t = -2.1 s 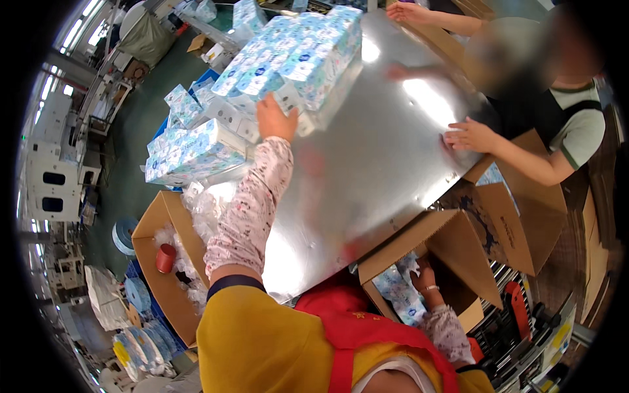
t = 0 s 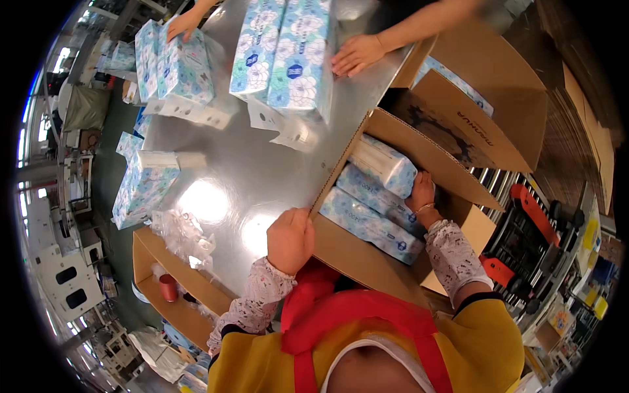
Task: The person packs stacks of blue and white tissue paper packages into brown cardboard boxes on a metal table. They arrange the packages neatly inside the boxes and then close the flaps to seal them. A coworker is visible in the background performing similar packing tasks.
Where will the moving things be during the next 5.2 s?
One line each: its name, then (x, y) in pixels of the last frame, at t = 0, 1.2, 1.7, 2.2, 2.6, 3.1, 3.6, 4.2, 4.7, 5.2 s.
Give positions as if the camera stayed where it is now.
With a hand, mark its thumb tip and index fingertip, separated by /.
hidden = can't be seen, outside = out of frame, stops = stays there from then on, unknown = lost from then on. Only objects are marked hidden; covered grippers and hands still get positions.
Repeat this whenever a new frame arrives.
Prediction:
bunch of three blue and white tissue packs: hidden hidden hidden (182, 75) (182, 75) (182, 75) (182, 75) (182, 75) (184, 70) (156, 94)
blue and white tissue pack: (383, 165) hidden hidden (400, 174) (400, 174) (400, 174) (400, 174) (400, 174) hidden hidden
small clear plastic hook: hidden hidden hidden (245, 221) (303, 213) (354, 210) hidden hidden hidden hidden
left hand: (309, 224)/(309, 213) (224, 198)/(209, 194) (230, 206)/(226, 202) (243, 223)/(242, 221) (295, 220)/(298, 211) (353, 210)/(352, 202) (353, 237)/(351, 233) (357, 246)/(357, 238) (168, 113)/(151, 115) (165, 183)/(144, 171)
right hand: (409, 198)/(417, 175) (413, 191)/(417, 180) (397, 196)/(399, 186) (409, 218)/(412, 209) (413, 219)/(415, 208) (419, 232)/(422, 223) (377, 244)/(373, 231) (368, 225)/(364, 215) (326, 135)/(325, 131) (258, 117)/(261, 114)

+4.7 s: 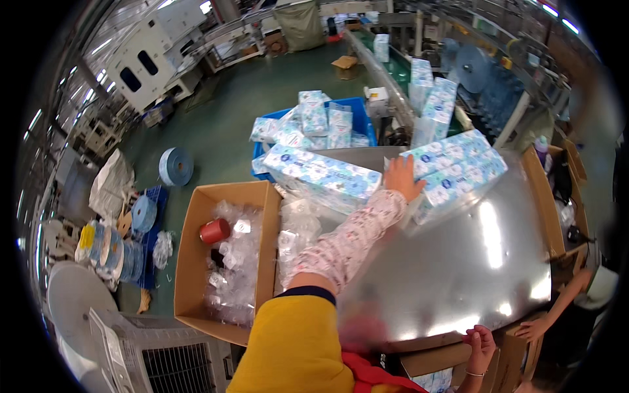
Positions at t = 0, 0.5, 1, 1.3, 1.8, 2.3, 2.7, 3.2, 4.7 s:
bunch of three blue and white tissue packs: (454, 172) (442, 170) (453, 168) (458, 178) (456, 225) (447, 257) (486, 253) (469, 260) (429, 384)
left hand: (423, 184)/(412, 163) (353, 206)/(353, 175) (413, 161)/(399, 139) (426, 157)/(413, 149) (416, 245)/(416, 215) (410, 245)/(412, 242) (409, 300)/(432, 264) (406, 299)/(423, 270) (428, 360)/(456, 364)
right hand: (477, 334)/(475, 329) (465, 282)/(463, 278) (468, 235)/(469, 232) (468, 212)/(469, 213) (483, 258)/(478, 256) (493, 256)/(478, 255) (486, 331)/(509, 296) (466, 324)/(478, 302) outside

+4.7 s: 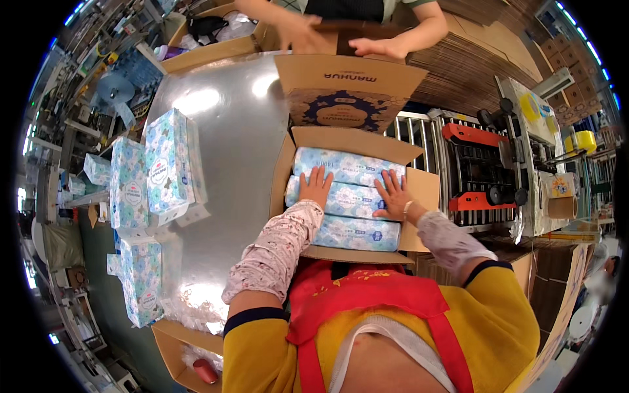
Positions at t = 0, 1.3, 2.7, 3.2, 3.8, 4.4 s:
brown cardboard box of tissue packs: (352, 196) (368, 193) (518, 184) (518, 184) hidden hidden
empty brown cardboard box: hidden (513, 285) (529, 301) (554, 352) (484, 222) (510, 292)
left hand: (318, 201)/(326, 171) (305, 207)/(292, 197) (337, 220)/(334, 221) (427, 266)/(453, 245) (333, 188)/(334, 165) (359, 248)/(372, 233)
right hand: (374, 214)/(377, 179) (384, 180)/(393, 169) (464, 286)/(475, 277) (442, 299)/(451, 296) (521, 252)/(528, 247) (481, 216)/(487, 205)

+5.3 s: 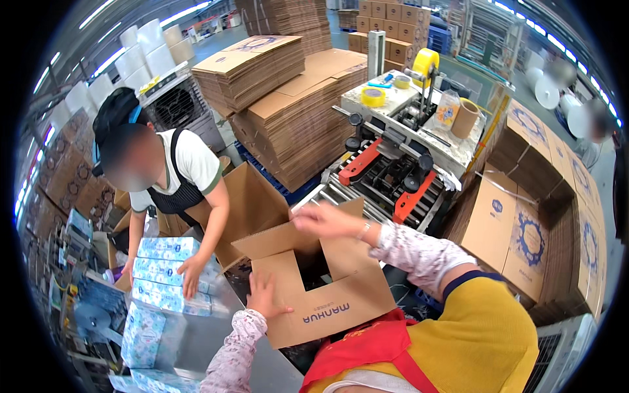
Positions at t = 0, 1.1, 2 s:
empty brown cardboard box: (314, 275) (337, 230) (319, 272)
left hand: (290, 311)/(275, 277) (270, 308)/(282, 301) (264, 311)/(246, 294)
right hand: (302, 233)/(298, 223) (396, 215)/(397, 224) (363, 229)/(375, 223)

